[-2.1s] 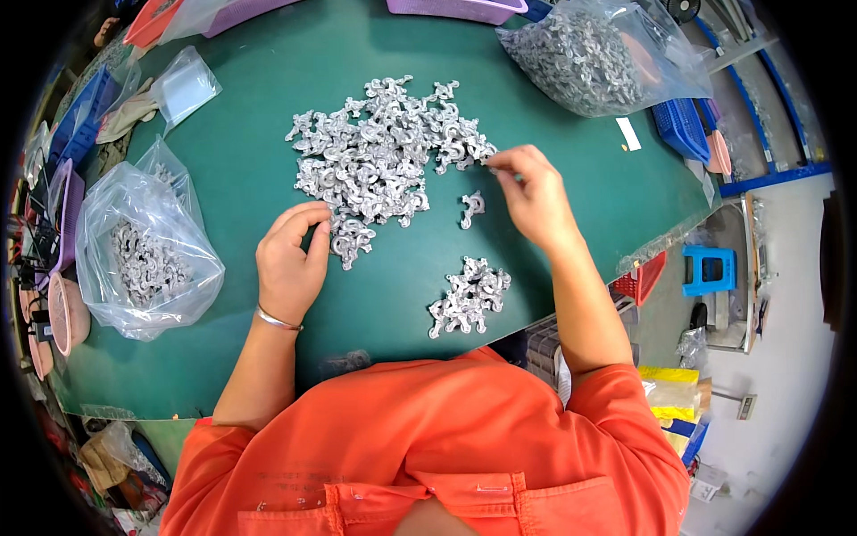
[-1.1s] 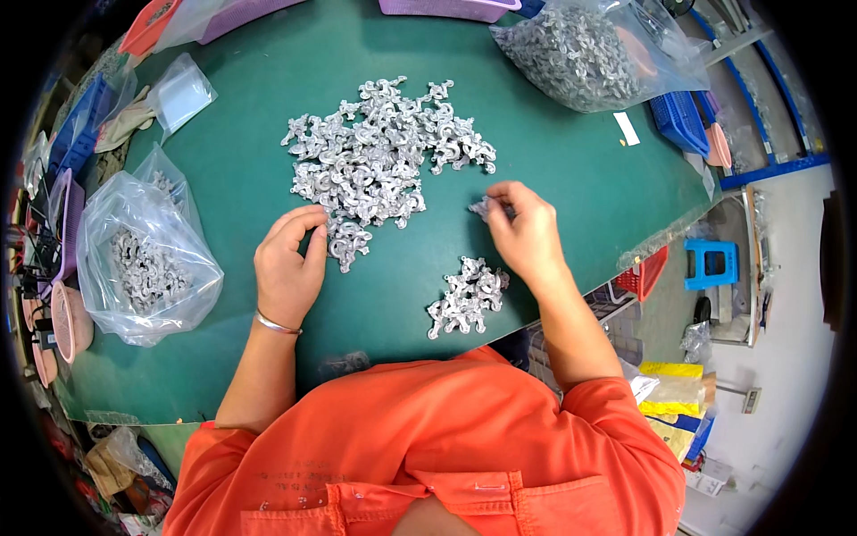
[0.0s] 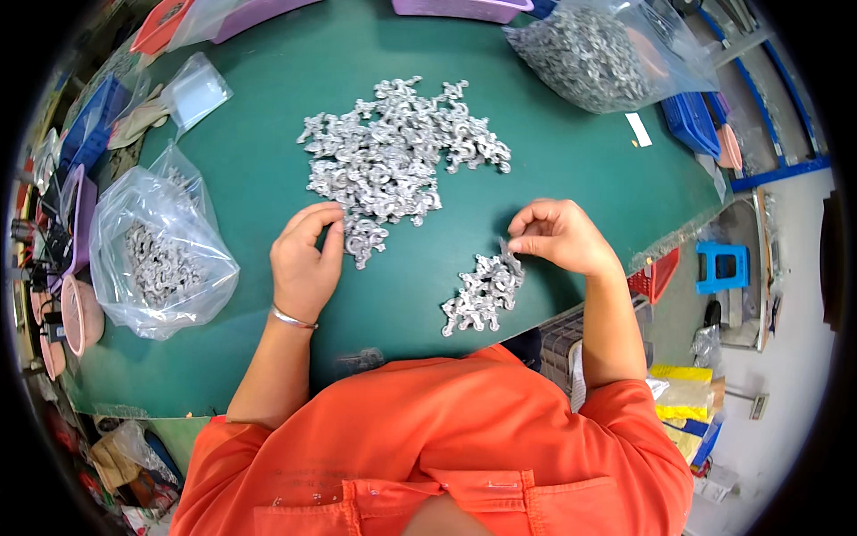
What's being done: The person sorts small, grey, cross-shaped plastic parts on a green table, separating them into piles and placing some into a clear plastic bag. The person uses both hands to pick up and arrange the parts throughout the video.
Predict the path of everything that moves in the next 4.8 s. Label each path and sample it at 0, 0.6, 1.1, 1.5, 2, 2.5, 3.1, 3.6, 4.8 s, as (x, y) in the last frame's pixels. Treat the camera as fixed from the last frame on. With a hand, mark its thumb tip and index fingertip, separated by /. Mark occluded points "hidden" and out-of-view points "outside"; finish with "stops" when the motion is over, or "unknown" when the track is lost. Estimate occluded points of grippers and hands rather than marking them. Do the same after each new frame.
small grey cross-shaped part: hidden hidden (446, 214) (468, 209) (473, 220) hidden hidden hidden hidden
small grey cross-shaped part: hidden hidden hidden hidden hidden (468, 207) (447, 217) hidden hidden
left hand: (335, 222)/(337, 214) (336, 224)/(338, 214) (342, 224)/(344, 214) (334, 221)/(335, 211) (363, 236)/(359, 212) (121, 252)/(114, 239) (393, 252)/(389, 215) (166, 236)/(157, 223) (362, 235)/(365, 224)
right hand: (508, 238)/(511, 228) (451, 199)/(457, 193) (467, 209)/(470, 203) (477, 211)/(482, 199) (485, 216)/(480, 216) (480, 204)/(477, 191) (460, 223)/(463, 217) (508, 210)/(508, 207) (520, 187)/(516, 181)

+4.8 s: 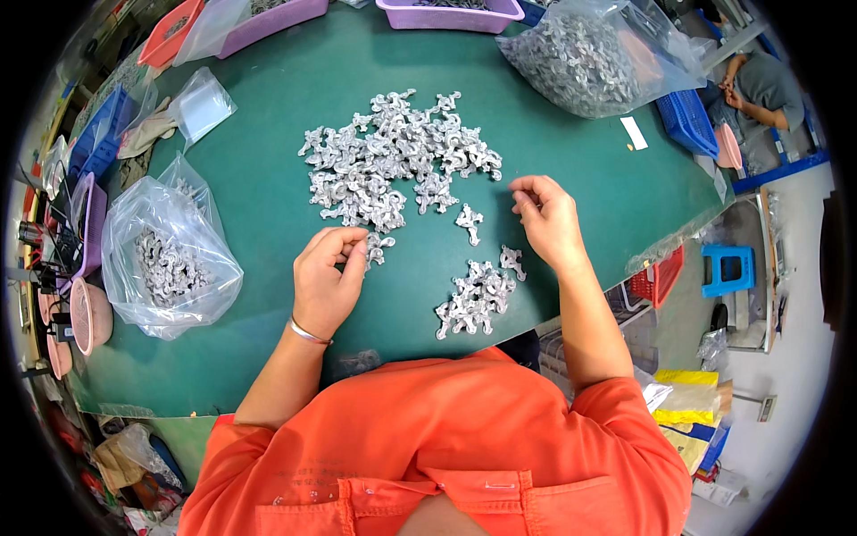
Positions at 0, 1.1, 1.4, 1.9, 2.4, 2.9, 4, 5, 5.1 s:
small grey cross-shaped part: hidden hidden (423, 194) (476, 223) (494, 230) hidden hidden hidden hidden
small grey cross-shaped part: hidden hidden hidden hidden hidden (448, 187) (495, 202) hidden hidden
small grey cross-shaped part: hidden hidden hidden (441, 201) (441, 201) (441, 201) (441, 201) (452, 203) (465, 200)
left hand: (360, 243)/(362, 233) (157, 256)/(153, 250) (238, 231)/(232, 213) (356, 237)/(355, 205) stops
right hand: (513, 194)/(509, 189) (423, 205)/(437, 187) (428, 201)/(431, 192) (520, 208)/(516, 201) (495, 229)/(496, 227) (453, 185)/(460, 181) (533, 188)/(526, 180) (463, 217)/(465, 197) (478, 217)/(477, 203)

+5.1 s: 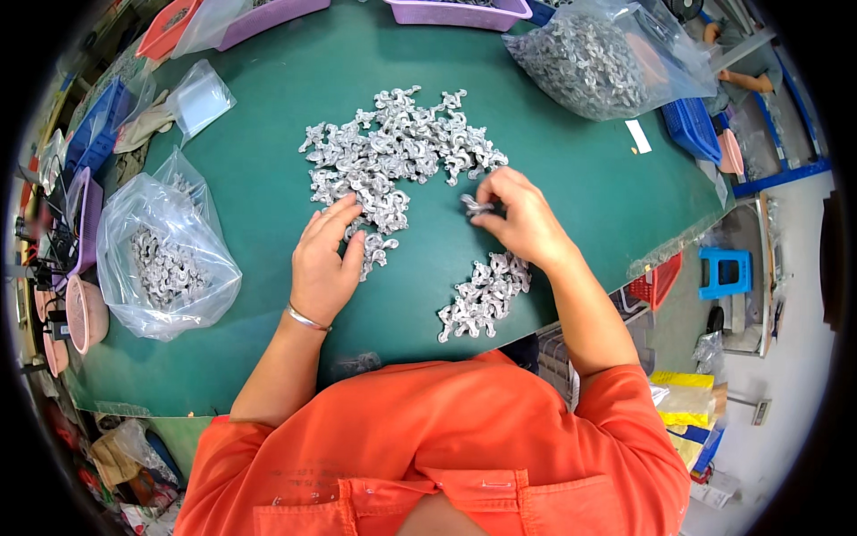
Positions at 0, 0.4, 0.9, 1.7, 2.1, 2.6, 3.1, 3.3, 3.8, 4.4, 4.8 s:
small grey cross-shaped part: (474, 205) (490, 224) (490, 224) hidden hidden hidden hidden hidden hidden hidden hidden
small grey cross-shaped part: hidden hidden hidden hidden (418, 250) (424, 244) (424, 244) (424, 244) (438, 263) hidden hidden
left hand: (356, 233)/(357, 208) (358, 233)/(357, 208) (356, 234)/(357, 209) (338, 221)/(342, 203) stops
right hand: (481, 219)/(481, 205) (525, 210)/(525, 198) (510, 198)/(509, 191) (441, 246)/(443, 231) (450, 224)/(447, 218) (477, 207)/(478, 197) (488, 210)/(489, 204) (490, 210)/(485, 200) (474, 249)/(476, 246) (463, 215)/(444, 212) (482, 185)/(476, 178)

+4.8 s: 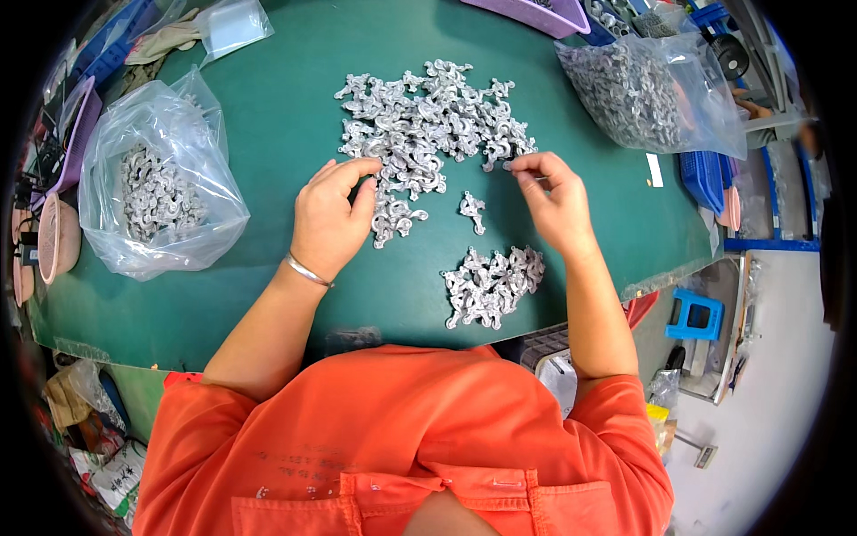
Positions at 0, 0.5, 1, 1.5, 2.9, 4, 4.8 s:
small grey cross-shaped part: (471, 210) (472, 262) hidden hidden hidden hidden hidden
small grey cross-shaped part: hidden hidden hidden hidden (433, 178) (502, 196) (437, 219)
left hand: (369, 180)/(376, 165) (370, 180)/(375, 166) (371, 179)/(377, 166) (368, 178)/(376, 164) (372, 181)/(379, 166) (366, 180)/(374, 167) (425, 238)/(421, 193)
right hand: (514, 178)/(510, 169) (474, 262)/(473, 243) (485, 226)/(482, 217) (470, 216)/(477, 204) (442, 188)/(441, 171) (548, 194)/(543, 185) (447, 228)/(455, 217)

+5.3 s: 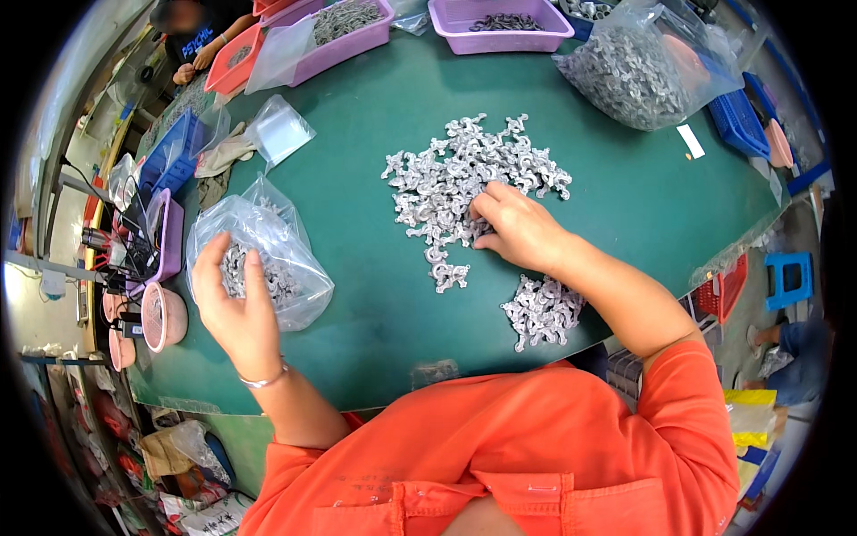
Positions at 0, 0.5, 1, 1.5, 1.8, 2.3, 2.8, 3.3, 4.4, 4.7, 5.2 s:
small grey cross-shaped part: (477, 229) (494, 236) (520, 229) hidden hidden hidden hidden hidden hidden hidden hidden
small grey cross-shaped part: hidden hidden hidden (490, 216) (509, 234) (470, 258) (374, 350) (263, 318) hidden hidden hidden
small grey cross-shaped part: hidden hidden hidden hidden hidden hidden (470, 250) (524, 219) hidden hidden hidden
small grey cross-shaped part: hidden hidden hidden hidden hidden hidden hidden (478, 251) (487, 244) (494, 245) (479, 233)
left hand: (253, 256)/(231, 236) (459, 265)/(448, 222) (422, 251)/(416, 233) (429, 258)/(425, 240) (429, 260)/(425, 242) (454, 260)/(450, 243) (369, 316)/(356, 287) (287, 301)/(278, 297) (415, 250)/(414, 243) stops
right hand: (482, 242)/(480, 217) (514, 242)/(502, 230) (511, 250)/(516, 228) (510, 227)/(508, 223) (549, 213)/(543, 212) (476, 263)/(475, 255) (482, 253)/(479, 242) (562, 206)/(558, 202) (495, 256)/(491, 232) (498, 256)/(499, 234) (497, 228)/(481, 222)

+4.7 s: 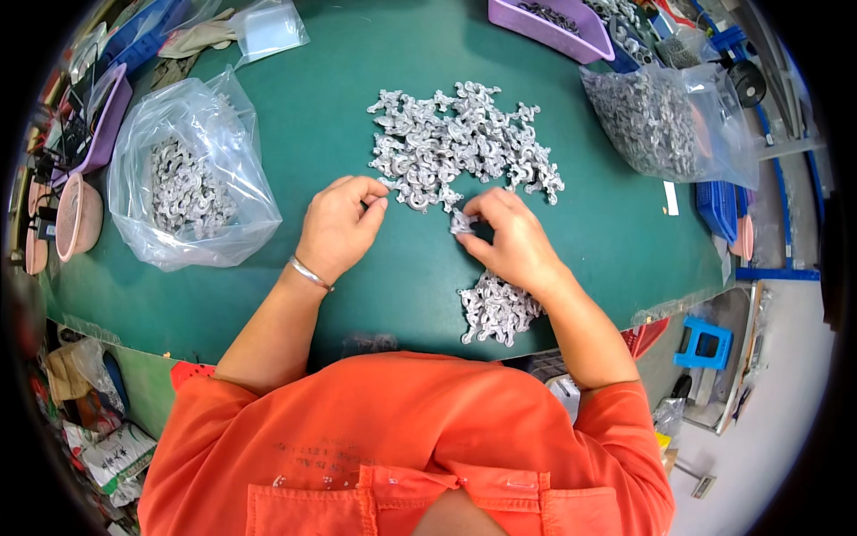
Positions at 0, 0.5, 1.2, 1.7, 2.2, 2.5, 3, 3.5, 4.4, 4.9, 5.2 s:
small grey cross-shaped part: (462, 222) (450, 205) hidden hidden hidden hidden hidden hidden hidden hidden hidden
small grey cross-shaped part: hidden hidden hidden (459, 210) (462, 211) (465, 218) (498, 226) hidden hidden hidden hidden
right hand: (466, 236)/(474, 214) (475, 207)/(461, 196) (457, 236)/(454, 213) (480, 223)/(482, 212) (461, 221)/(472, 202) (470, 210)/(481, 197) (494, 229)/(493, 217) (452, 186)/(449, 167) (457, 240)/(450, 213) (458, 234)/(462, 214) (471, 214)/(472, 206)

